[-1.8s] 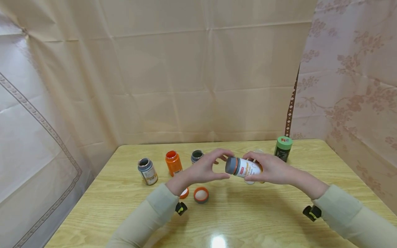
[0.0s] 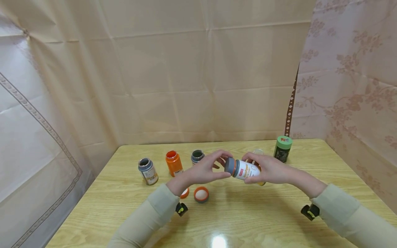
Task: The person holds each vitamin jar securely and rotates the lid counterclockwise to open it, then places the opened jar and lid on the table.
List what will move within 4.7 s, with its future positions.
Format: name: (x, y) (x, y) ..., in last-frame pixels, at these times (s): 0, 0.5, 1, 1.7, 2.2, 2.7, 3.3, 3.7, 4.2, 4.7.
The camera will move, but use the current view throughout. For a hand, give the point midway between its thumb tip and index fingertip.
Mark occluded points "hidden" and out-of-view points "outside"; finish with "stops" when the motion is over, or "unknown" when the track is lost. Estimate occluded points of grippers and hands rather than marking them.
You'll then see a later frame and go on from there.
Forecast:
gray vitamin jar with white label: (249, 172) (249, 172) (249, 171) (248, 169) (247, 164) (245, 158) (238, 153) (235, 151) (231, 153) (229, 158)
gray lid with orange rim: (231, 166) (230, 166) (230, 166) (225, 162) (218, 163) (212, 166) (211, 173) (214, 177) (217, 179) (219, 185)
left hand: (232, 166) (232, 164) (233, 167) (228, 162) (221, 163) (215, 166) (214, 173) (216, 177) (219, 180) (221, 185)
right hand: (243, 173) (243, 172) (243, 172) (244, 170) (244, 165) (243, 159) (236, 152) (233, 149) (229, 151) (228, 156)

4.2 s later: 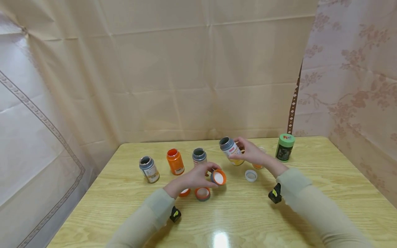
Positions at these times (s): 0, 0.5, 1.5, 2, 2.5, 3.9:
left hand: (220, 178) (222, 183) (221, 183) (216, 178) (211, 174) (196, 177)
right hand: (231, 150) (230, 155) (231, 157) (237, 146) (256, 147) (299, 150)

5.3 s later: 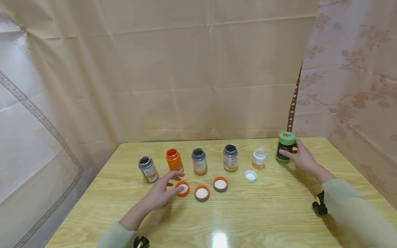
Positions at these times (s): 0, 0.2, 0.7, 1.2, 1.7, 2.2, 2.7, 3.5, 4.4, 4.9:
green vitamin jar with black label: (285, 150) (288, 145) (290, 139) (278, 149) (267, 163) (262, 170) (262, 175) (264, 182) (263, 179) (262, 176)
green jar lid: (287, 137) (288, 132) (289, 124) (273, 133) (254, 150) (246, 162) (245, 168) (246, 174) (245, 172) (244, 170)
left hand: (185, 180) (189, 177) (203, 169) (218, 161) (230, 156) (243, 162) (246, 168) (246, 173) (245, 172) (243, 169)
right hand: (286, 143) (288, 138) (289, 132) (275, 143) (260, 158) (254, 168) (253, 174) (255, 180) (254, 178) (253, 176)

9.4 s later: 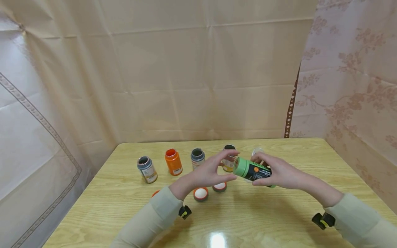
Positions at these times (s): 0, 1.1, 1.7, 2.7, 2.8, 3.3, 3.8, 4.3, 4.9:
green vitamin jar with black label: (259, 173) (259, 174) (259, 174) (260, 175) (260, 175) (260, 174) (263, 174) (271, 173) (281, 172)
right hand: (252, 173) (250, 174) (251, 174) (251, 175) (251, 175) (253, 174) (258, 173) (266, 173) (277, 171)

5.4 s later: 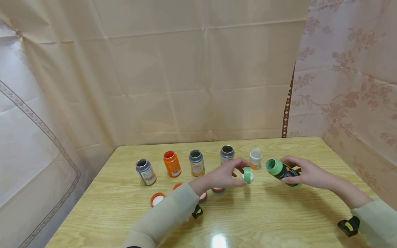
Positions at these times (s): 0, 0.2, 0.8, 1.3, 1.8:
green vitamin jar with black label: (284, 172) (283, 172) (281, 176) (278, 180) (280, 180)
green jar lid: (247, 175) (251, 181) (254, 187) (254, 192) (252, 194)
left hand: (250, 175) (254, 182) (256, 188) (255, 193) (253, 195)

